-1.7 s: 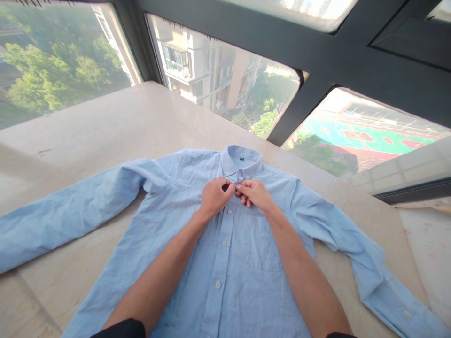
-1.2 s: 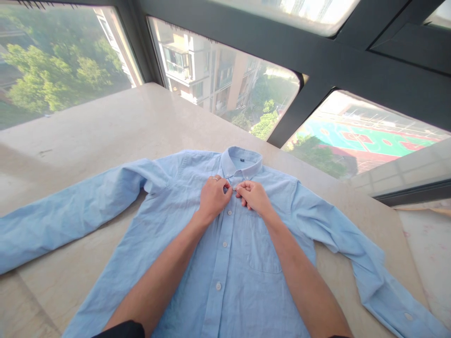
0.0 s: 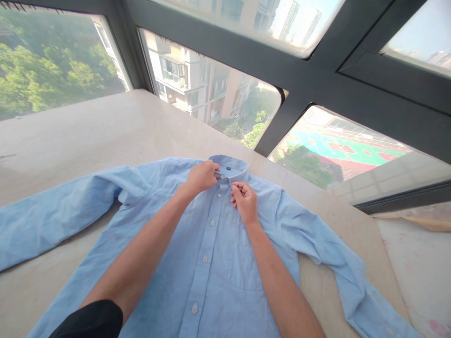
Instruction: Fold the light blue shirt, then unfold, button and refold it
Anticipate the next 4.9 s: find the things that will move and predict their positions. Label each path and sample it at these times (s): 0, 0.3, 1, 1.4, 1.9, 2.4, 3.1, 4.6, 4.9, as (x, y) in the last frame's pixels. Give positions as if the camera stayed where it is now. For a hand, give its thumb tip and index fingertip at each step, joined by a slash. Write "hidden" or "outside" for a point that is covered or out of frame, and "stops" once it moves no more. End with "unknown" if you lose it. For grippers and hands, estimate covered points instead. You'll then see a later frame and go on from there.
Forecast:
left hand: (217, 176)/(219, 175) (218, 176)/(219, 176) (217, 183)/(224, 180) (219, 180)/(224, 178) (220, 180)/(224, 178) (217, 180)/(226, 178) (222, 178)/(224, 176) (218, 185)/(226, 180) (219, 185)/(227, 181)
right hand: (233, 185)/(232, 186) (232, 186)/(232, 186) (232, 183)/(223, 175) (232, 184)/(225, 183) (228, 183)/(222, 186) (228, 182)/(221, 184) (228, 180)/(224, 182) (226, 184)/(223, 174) (227, 185)/(223, 175)

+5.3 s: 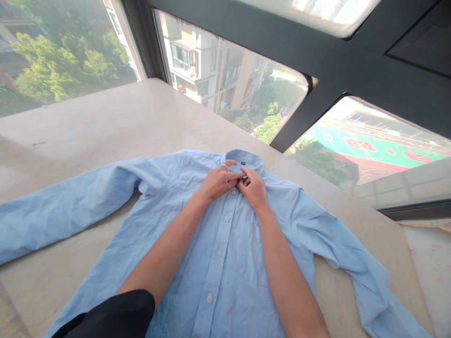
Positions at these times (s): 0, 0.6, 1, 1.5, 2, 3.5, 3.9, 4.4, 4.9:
right hand: (241, 181)/(238, 169) (242, 182)/(238, 169) (241, 180)/(239, 170) (242, 182)/(240, 173) (243, 184)/(241, 174) (243, 182)/(237, 174) (244, 183)/(242, 183) (240, 183)/(238, 184) (239, 183)/(238, 184)

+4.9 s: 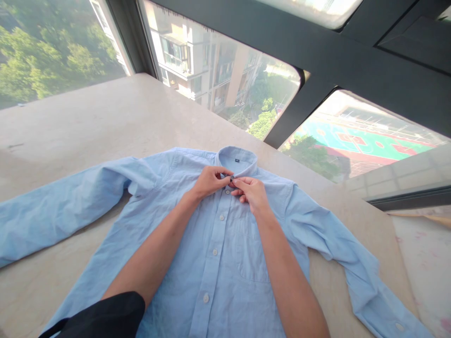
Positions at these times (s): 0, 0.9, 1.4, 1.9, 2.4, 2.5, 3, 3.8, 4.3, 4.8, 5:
left hand: (229, 178)/(233, 176) (233, 176)/(232, 173) (234, 177)/(231, 172) (230, 174)/(227, 168) (228, 175)/(228, 168) (228, 175)/(228, 168) (230, 177)/(232, 174) (225, 176)/(232, 177) (225, 175)/(231, 175) (223, 167)/(228, 167) (226, 168)/(227, 169)
right hand: (233, 180)/(232, 181) (233, 179)/(231, 181) (233, 180)/(231, 182) (232, 178)/(232, 182) (233, 178)/(234, 171) (233, 178)/(232, 172) (235, 177)/(232, 175) (234, 178)/(231, 180) (242, 178)/(236, 177) (252, 172)/(253, 168) (253, 175)/(261, 165)

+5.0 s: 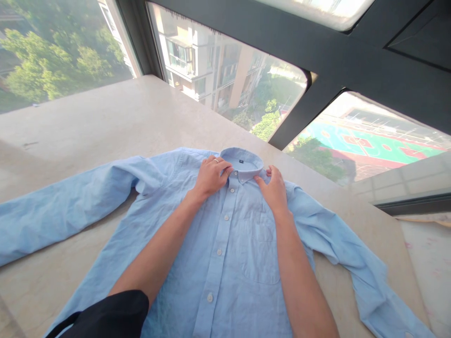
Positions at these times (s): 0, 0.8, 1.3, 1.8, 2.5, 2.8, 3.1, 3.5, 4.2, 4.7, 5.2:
light blue button-up shirt: (216, 267) (213, 257) (213, 253) (214, 255) (212, 248) (212, 247) (213, 246) (218, 248) (222, 249) (223, 245) (222, 244)
left hand: (231, 169)/(232, 170) (256, 176)/(249, 170) (259, 164)/(255, 167) (269, 161)/(259, 159) (259, 155)/(256, 158) (261, 153)/(257, 155) (251, 142)/(251, 141) (189, 145)/(191, 147) (198, 147)/(193, 149) (196, 152)/(194, 141) (186, 141)/(175, 148)
right hand: (258, 176)/(266, 166) (265, 178)/(265, 176) (266, 178)/(264, 179) (276, 172)/(269, 170) (268, 176)/(275, 175) (274, 169)/(278, 175) (280, 169)/(282, 170) (246, 154)/(241, 149) (219, 150)/(221, 154) (219, 147)/(220, 143) unknown

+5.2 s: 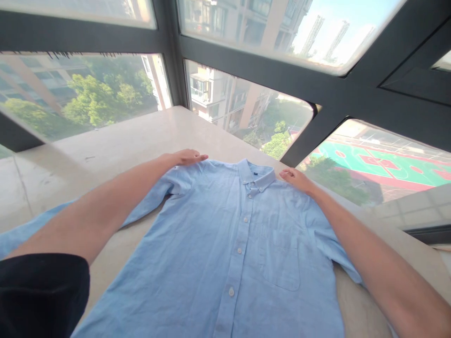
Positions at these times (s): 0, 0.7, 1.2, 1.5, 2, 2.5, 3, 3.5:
light blue button-up shirt: (237, 260) (235, 258) (229, 294) (229, 294) (229, 294) (230, 308) (230, 312) outside
left hand: (208, 159)/(197, 164) (183, 162)/(174, 164) (195, 167)/(195, 157) (221, 216)/(224, 200) (256, 307)/(247, 264) (251, 297)/(248, 265) (248, 332)/(245, 289) outside/(243, 287)

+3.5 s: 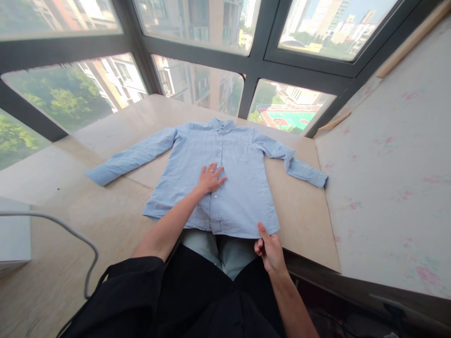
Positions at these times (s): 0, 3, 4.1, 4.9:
left hand: (226, 177)/(222, 167) (234, 118)/(230, 122) (161, 140)/(160, 146) (148, 140)/(147, 135)

